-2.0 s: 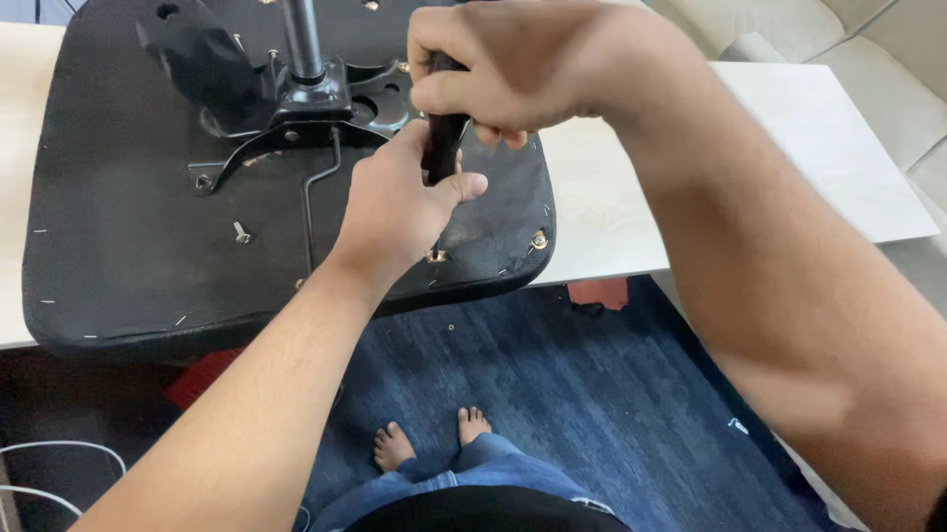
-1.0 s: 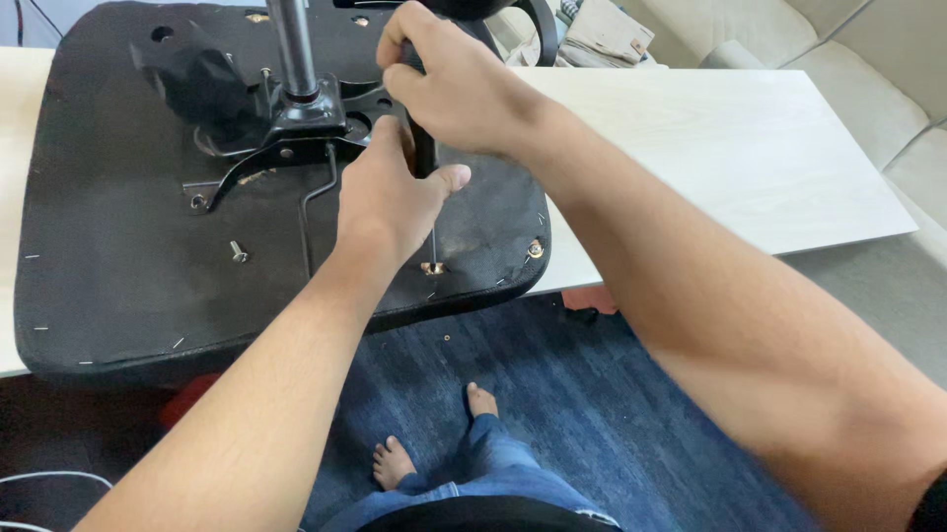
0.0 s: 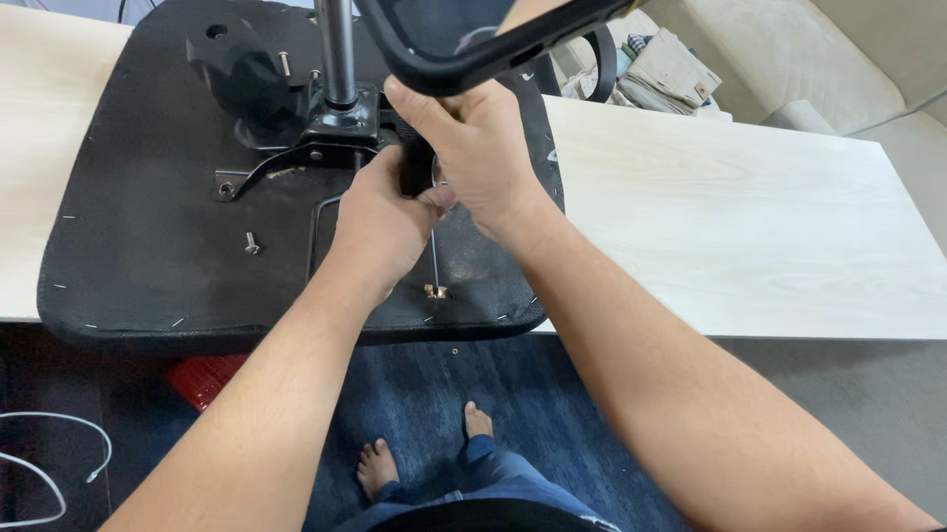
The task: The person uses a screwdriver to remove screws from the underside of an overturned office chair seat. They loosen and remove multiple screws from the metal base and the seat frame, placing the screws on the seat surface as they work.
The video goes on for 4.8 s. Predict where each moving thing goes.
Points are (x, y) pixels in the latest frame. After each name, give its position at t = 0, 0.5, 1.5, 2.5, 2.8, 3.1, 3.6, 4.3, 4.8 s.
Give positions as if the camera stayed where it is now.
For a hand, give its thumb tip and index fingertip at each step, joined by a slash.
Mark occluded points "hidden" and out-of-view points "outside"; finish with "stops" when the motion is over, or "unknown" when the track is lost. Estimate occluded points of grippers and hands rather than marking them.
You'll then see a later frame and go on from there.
black-handled screwdriver: (420, 174) (426, 183) (440, 189) (445, 188) (454, 189) (475, 182) (525, 188) (512, 211) (503, 234)
left hand: (454, 184)/(438, 177) (457, 199)/(446, 189) (469, 199)/(456, 190) (484, 208)/(459, 172) (476, 220)/(451, 203) (463, 255)/(445, 232) (443, 295)/(437, 290) (434, 293)/(422, 293) (433, 289)/(420, 294)
right hand: (402, 92)/(403, 111) (401, 92)/(401, 69) (440, 101)/(417, 77) (460, 116)/(423, 85) (457, 110)/(443, 83) (511, 67)/(490, 62) (586, 96)/(570, 89) (564, 128)/(546, 121) (554, 155)/(534, 148)

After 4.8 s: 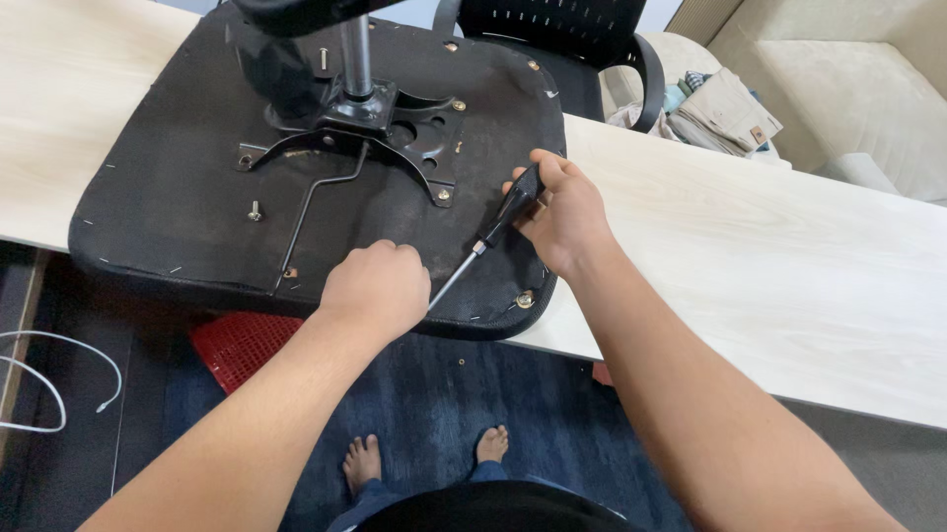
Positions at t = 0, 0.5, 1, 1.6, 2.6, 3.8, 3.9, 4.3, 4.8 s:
black-handled screwdriver: (493, 235) (489, 242) (513, 299) (482, 301) (497, 304) (506, 308) (506, 309) (499, 317) (504, 322)
left hand: (410, 278)/(399, 282) (419, 279)/(406, 275) (412, 274)/(393, 280) (414, 272)/(406, 278) (414, 284)/(402, 271) (426, 291)/(409, 277) stops
right hand: (550, 160)/(534, 152) (539, 169)/(528, 167) (424, 276)/(429, 273) (408, 302)/(420, 278) (413, 279)/(407, 264) (409, 273)/(426, 279) (409, 272)/(424, 279) (402, 276)/(431, 277) (413, 275)/(424, 276)

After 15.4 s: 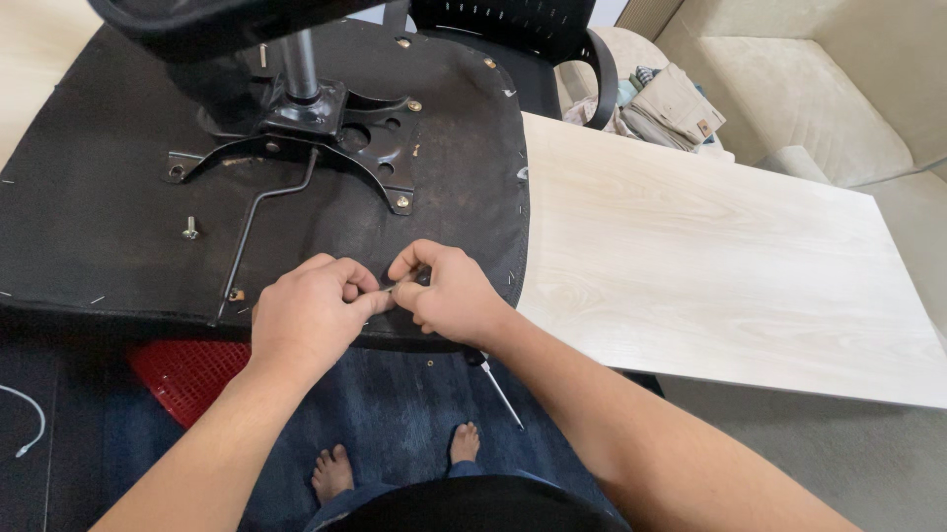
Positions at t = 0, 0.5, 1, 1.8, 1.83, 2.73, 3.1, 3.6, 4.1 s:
black-handled screwdriver: (472, 353) (467, 353) (465, 351) (460, 338) (460, 340) (454, 360) (425, 370) (409, 371) (443, 293)
black office chair seat with metal base: (265, 170) (265, 170) (265, 170) (265, 170) (265, 170) (252, 167) (241, 153) (241, 150) (252, 141)
long metal screw: (388, 291) (359, 253) (322, 229) (291, 221) stops
left hand: (387, 301)/(369, 297) (355, 256)/(345, 269) (308, 237)/(283, 232) (376, 291)/(331, 258) (368, 288)/(316, 257) (341, 283)/(273, 247) (305, 271)/(248, 227) (305, 253)/(238, 219) (308, 255)/(262, 213)
right hand: (393, 290)/(396, 280) (387, 280)/(400, 281) (386, 282)/(401, 284) (425, 259)/(428, 251) (425, 259)/(427, 252) (412, 281)/(414, 274) (381, 291)/(383, 283) (373, 286)/(375, 280) (478, 201)/(489, 213)

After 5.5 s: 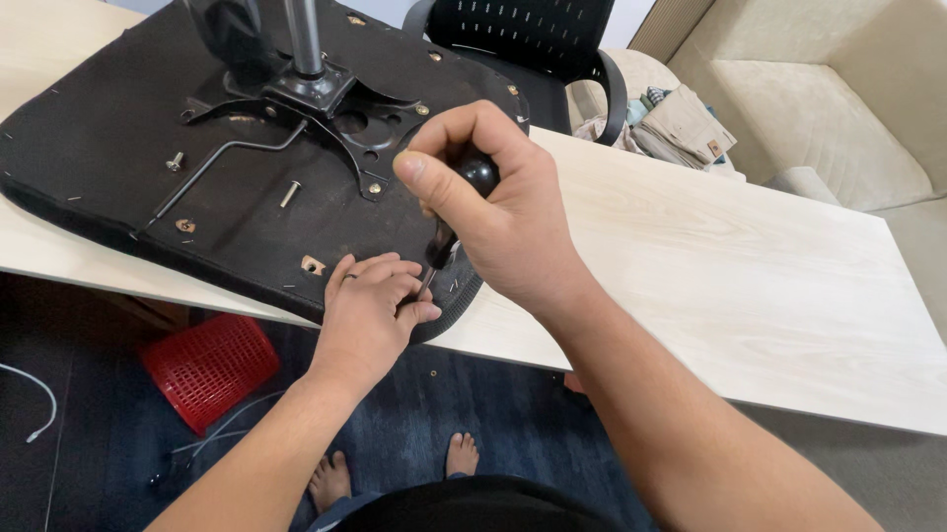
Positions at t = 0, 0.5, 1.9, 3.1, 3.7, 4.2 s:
black-handled screwdriver: (442, 241) (452, 245) (386, 253) (424, 234) (421, 236) (421, 225)
left hand: (435, 309)/(421, 309) (433, 318)/(420, 307) (436, 315)/(421, 305) (437, 313)/(417, 297) (449, 270)/(449, 240) (447, 224)/(437, 196)
right hand: (405, 166)/(418, 163) (416, 166)/(427, 165) (350, 246)/(336, 208) (409, 183)/(404, 128) (415, 143)/(398, 121) (421, 142)/(396, 116)

